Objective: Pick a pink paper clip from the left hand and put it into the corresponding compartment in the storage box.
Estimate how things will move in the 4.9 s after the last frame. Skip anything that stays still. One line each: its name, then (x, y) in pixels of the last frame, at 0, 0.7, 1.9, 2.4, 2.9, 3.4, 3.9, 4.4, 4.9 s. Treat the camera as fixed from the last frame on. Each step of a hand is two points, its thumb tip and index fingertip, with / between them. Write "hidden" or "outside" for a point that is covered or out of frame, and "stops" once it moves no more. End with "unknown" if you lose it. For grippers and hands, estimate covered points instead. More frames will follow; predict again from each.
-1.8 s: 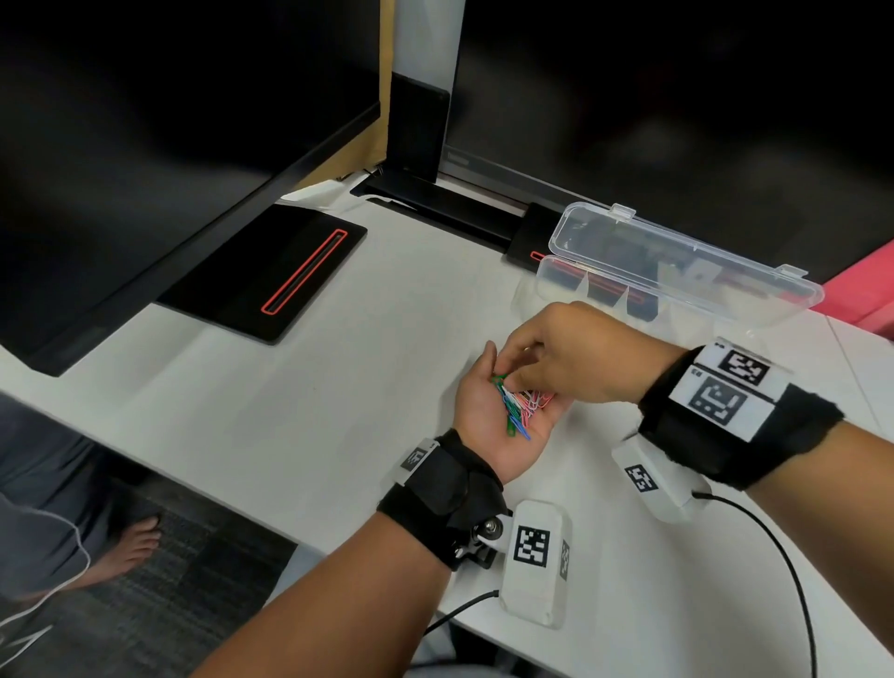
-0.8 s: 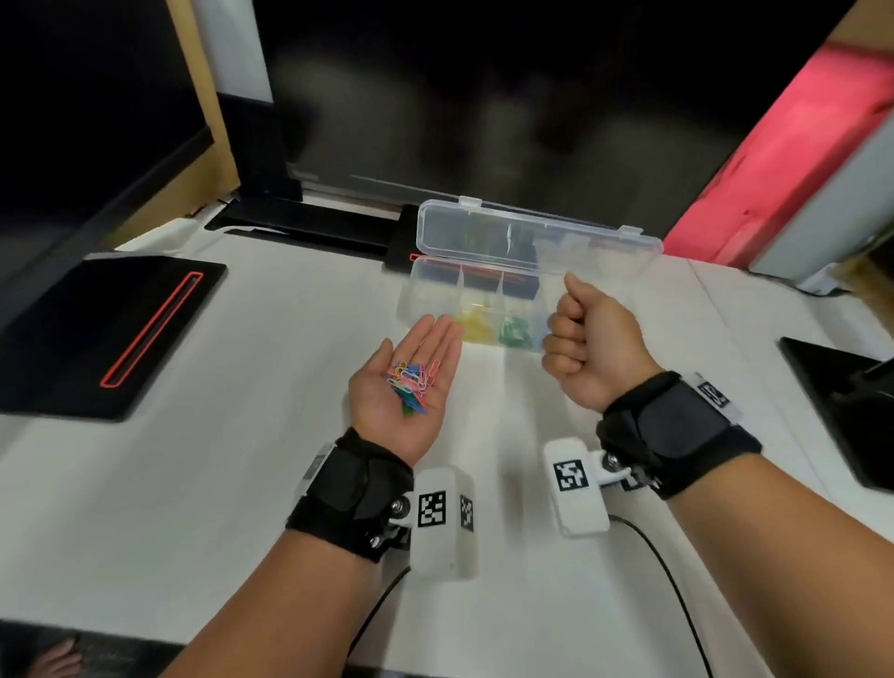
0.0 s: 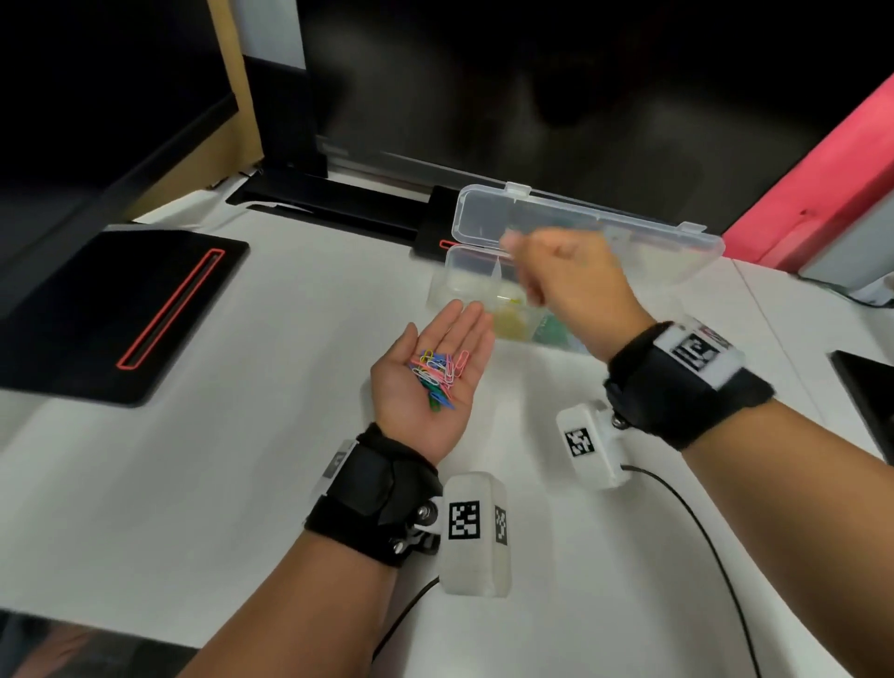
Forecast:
bunch of mixed-colour paper clips: (437, 376) (450, 380) (458, 410) (465, 406) (458, 403) (464, 404) (461, 408) (455, 412) (472, 401)
green paper clips: hidden hidden hidden hidden hidden (550, 347) (572, 363) (593, 377) (612, 390)
left hand: (424, 327)/(467, 310) (439, 340)/(488, 319) (428, 359)/(491, 347) (435, 362)/(493, 347) (436, 364)/(492, 346) (427, 353)/(491, 343) (408, 351)/(493, 350) (414, 355)/(492, 348) (453, 356)/(511, 341)
right hand: (502, 241)/(527, 292) (459, 423)/(441, 423) (476, 441)/(465, 425) (474, 387)/(464, 402) (475, 407)/(470, 405) (537, 344)/(556, 357) (448, 353)/(453, 389) (443, 396)/(431, 394) (585, 354)/(605, 384)

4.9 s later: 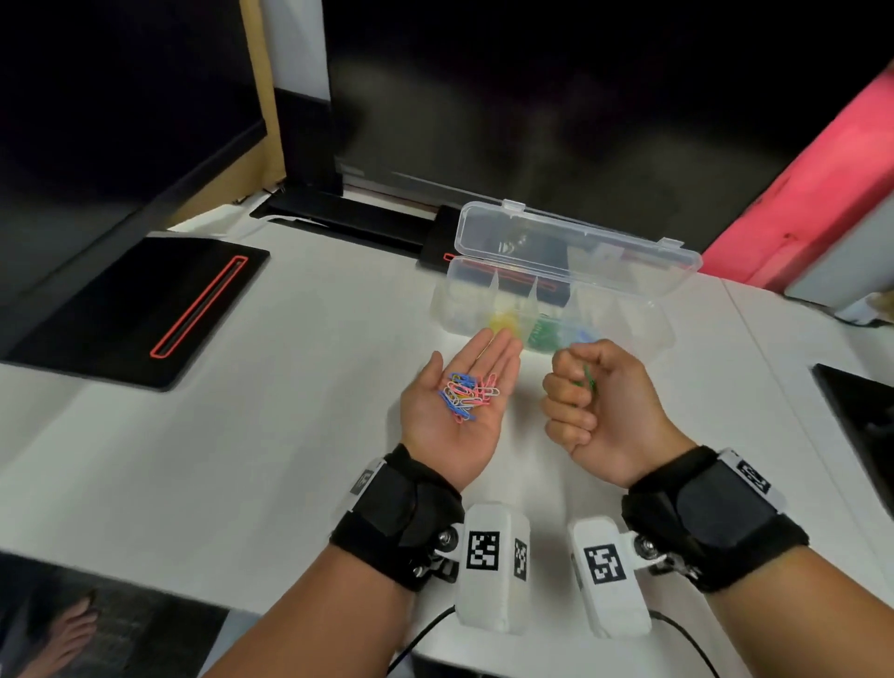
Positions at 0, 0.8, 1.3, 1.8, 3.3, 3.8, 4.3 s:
bunch of mixed-colour paper clips: (467, 394) (463, 377) (460, 377) (453, 397) (435, 392) stops
green paper clips: (592, 383) (547, 312) hidden hidden hidden hidden hidden
left hand: (450, 353)/(503, 340) (449, 339)/(496, 329) (435, 337)/(481, 322) (429, 357)/(476, 338) (411, 353)/(457, 332) stops
right hand: (569, 351)/(585, 377) (559, 237)/(564, 261) (483, 352)/(466, 359) (475, 394)/(450, 380) (487, 361)/(490, 394) (447, 408)/(451, 407) (453, 413)/(450, 416)

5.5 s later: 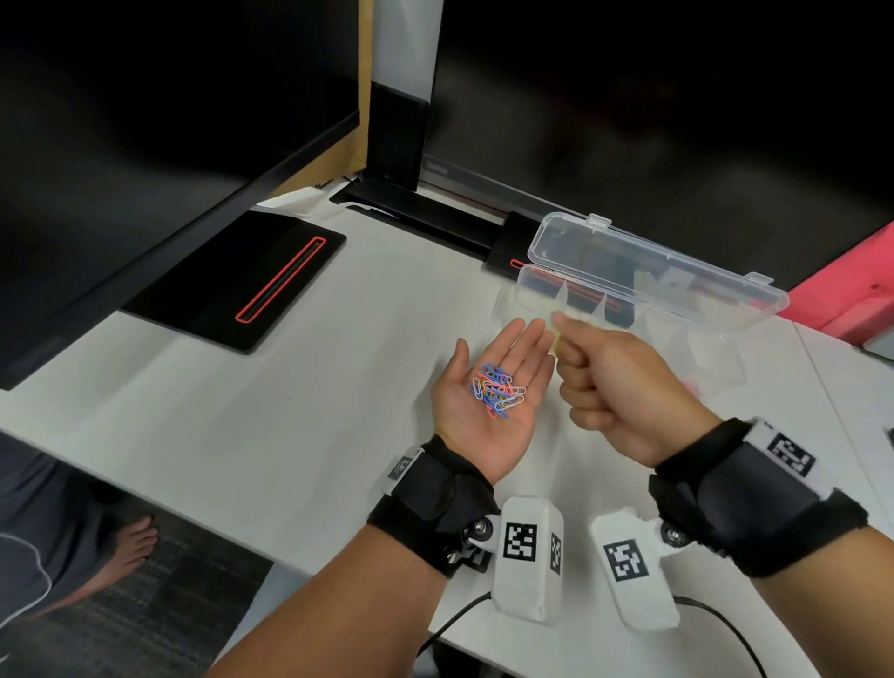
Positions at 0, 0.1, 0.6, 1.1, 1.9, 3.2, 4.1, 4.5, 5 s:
pink paper clips: hidden hidden hidden hidden hidden hidden (507, 376) (539, 362) (583, 342)
right hand: (554, 320)/(584, 362) (517, 369)/(526, 390) (505, 384)/(502, 381) (530, 375)/(517, 374) (515, 361)/(504, 367) (507, 395)/(504, 400) (516, 388)/(505, 390) (550, 359)/(555, 385) (570, 330)/(582, 353)

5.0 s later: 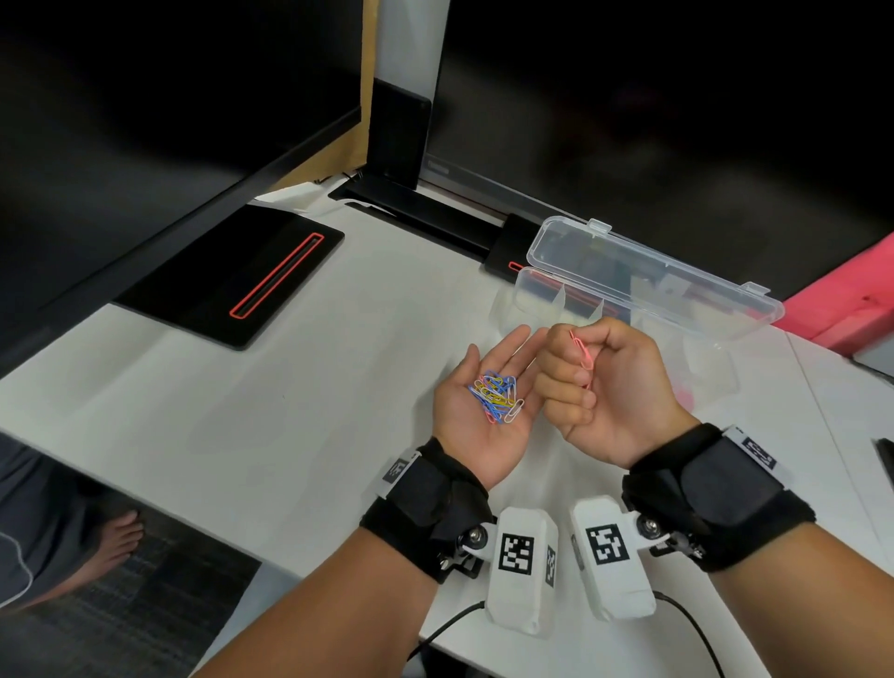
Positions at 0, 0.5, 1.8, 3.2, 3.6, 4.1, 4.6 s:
bunch of mixed-colour paper clips: (496, 397) (500, 399) (498, 396) (483, 381) (492, 391) (536, 399) (528, 395)
pink paper clips: (581, 348) hidden (516, 345) hidden (506, 398) (682, 431) (731, 348)
left hand: (480, 350)/(527, 342) (486, 351)/(534, 346) (485, 353)/(533, 345) (474, 351)/(522, 336) (483, 356)/(530, 344) (538, 364)/(581, 361) (531, 356)/(573, 355)
right hand: (568, 335)/(580, 359) (526, 338)/(495, 344) (526, 343)/(517, 351) (487, 411)/(475, 413) (531, 396)/(515, 398) (678, 376)/(695, 415) (745, 287)/(739, 315)

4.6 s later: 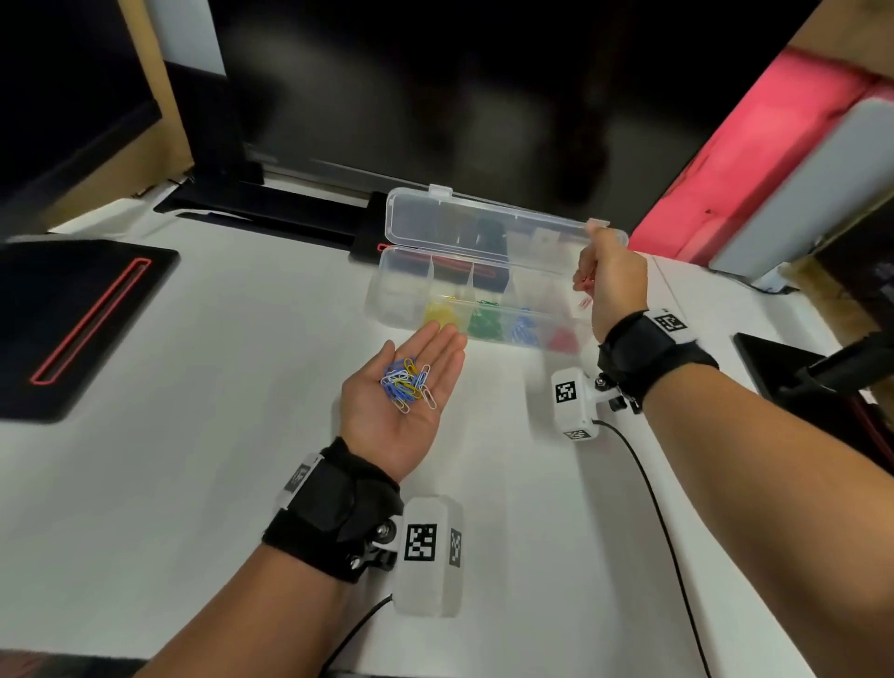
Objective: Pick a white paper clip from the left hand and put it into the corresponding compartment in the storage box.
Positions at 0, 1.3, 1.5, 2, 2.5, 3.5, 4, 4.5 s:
white paper clips: hidden hidden hidden hidden (394, 379) (455, 326) hidden hidden
left hand: (401, 343)/(443, 331) (393, 354)/(437, 338) (391, 353)/(439, 339) (386, 352)/(437, 337) (386, 348)/(435, 335) (384, 350)/(434, 336) (381, 345)/(427, 349) (380, 346)/(431, 343)
right hand: (587, 227)/(586, 256) (474, 365)/(457, 370) (471, 327)/(488, 348) (432, 383)/(421, 384) (417, 311)/(439, 357) (456, 320)/(460, 330) (395, 381)/(393, 367) (411, 374)/(393, 371)

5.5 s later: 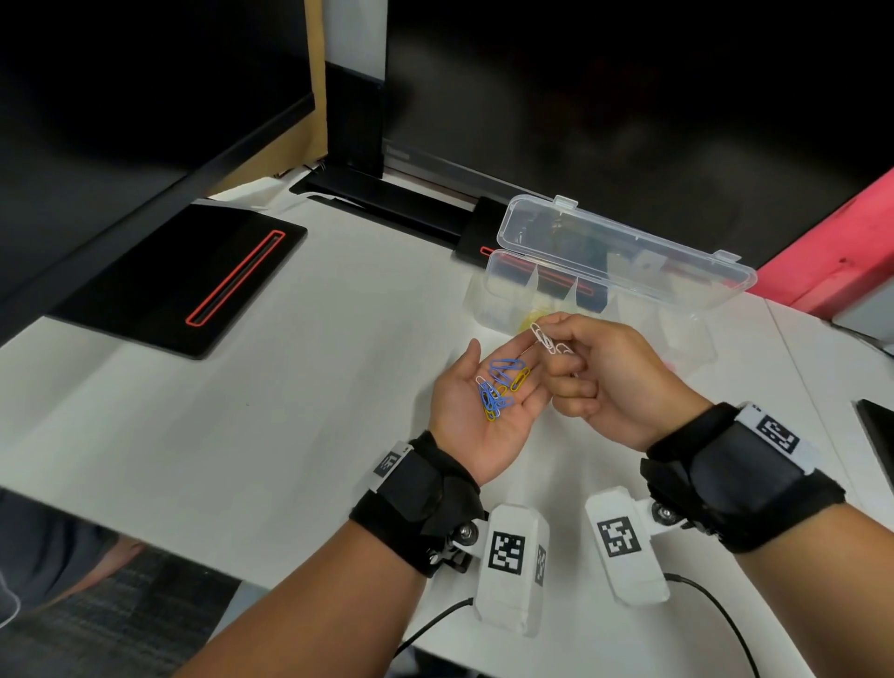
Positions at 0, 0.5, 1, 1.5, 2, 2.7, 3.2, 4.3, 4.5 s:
bunch of mixed-colour paper clips: (500, 387) (500, 387) (495, 408) (498, 383) stops
white paper clips: (546, 340) (556, 341) (535, 344) (513, 346) (577, 376) hidden hidden hidden (511, 369)
left hand: (485, 348)/(547, 344) (479, 343)/(550, 351) (457, 332)/(540, 341) (458, 329)/(538, 340) (453, 328)/(528, 335) (456, 333)/(531, 333) (461, 338)/(526, 334) (473, 345)/(525, 337) (478, 343)/(526, 336)
right hand: (546, 332)/(555, 338) (529, 301)/(526, 330) (475, 379)/(494, 384) (513, 333)/(519, 347) (542, 354)/(519, 360) (485, 409)/(489, 397) (507, 381)/(496, 377) (507, 377)/(507, 376) (518, 374)/(518, 375)

